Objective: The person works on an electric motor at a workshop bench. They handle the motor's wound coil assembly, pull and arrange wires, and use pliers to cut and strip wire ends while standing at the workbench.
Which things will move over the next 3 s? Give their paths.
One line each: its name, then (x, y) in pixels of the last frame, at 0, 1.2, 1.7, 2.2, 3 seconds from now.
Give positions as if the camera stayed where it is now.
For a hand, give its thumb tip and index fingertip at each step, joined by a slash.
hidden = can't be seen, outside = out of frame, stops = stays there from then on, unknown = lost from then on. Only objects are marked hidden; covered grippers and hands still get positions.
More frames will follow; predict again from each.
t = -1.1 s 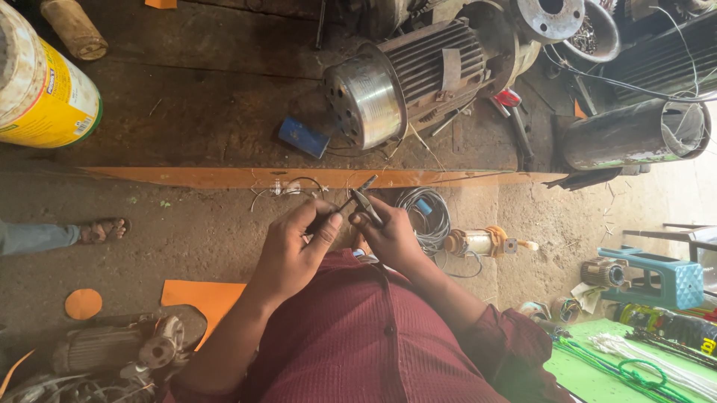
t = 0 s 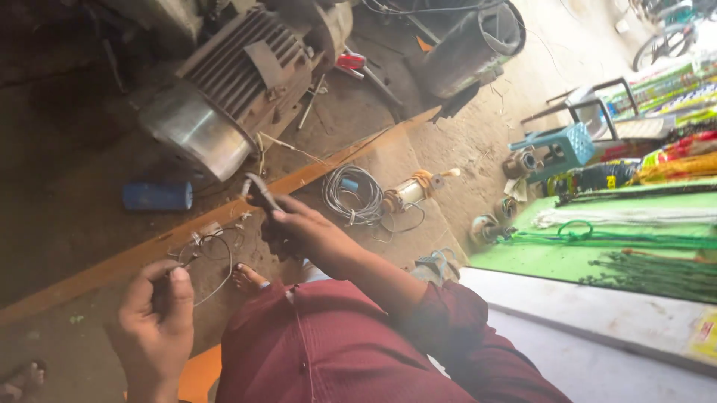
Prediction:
dark metal cutting pliers: (263, 195) (238, 239) (249, 234) (249, 239) (256, 231)
thin black wire: (186, 264) (210, 240) (222, 233) (214, 235) (224, 227)
left hand: (181, 271)/(180, 267) (206, 246)/(211, 242) (223, 239)/(218, 237) (223, 244)/(215, 239) (266, 243)/(220, 234)
right hand: (277, 217)/(256, 204) (246, 262)/(249, 255) (258, 253)/(250, 226) (257, 258)/(265, 257) (268, 260)/(248, 236)

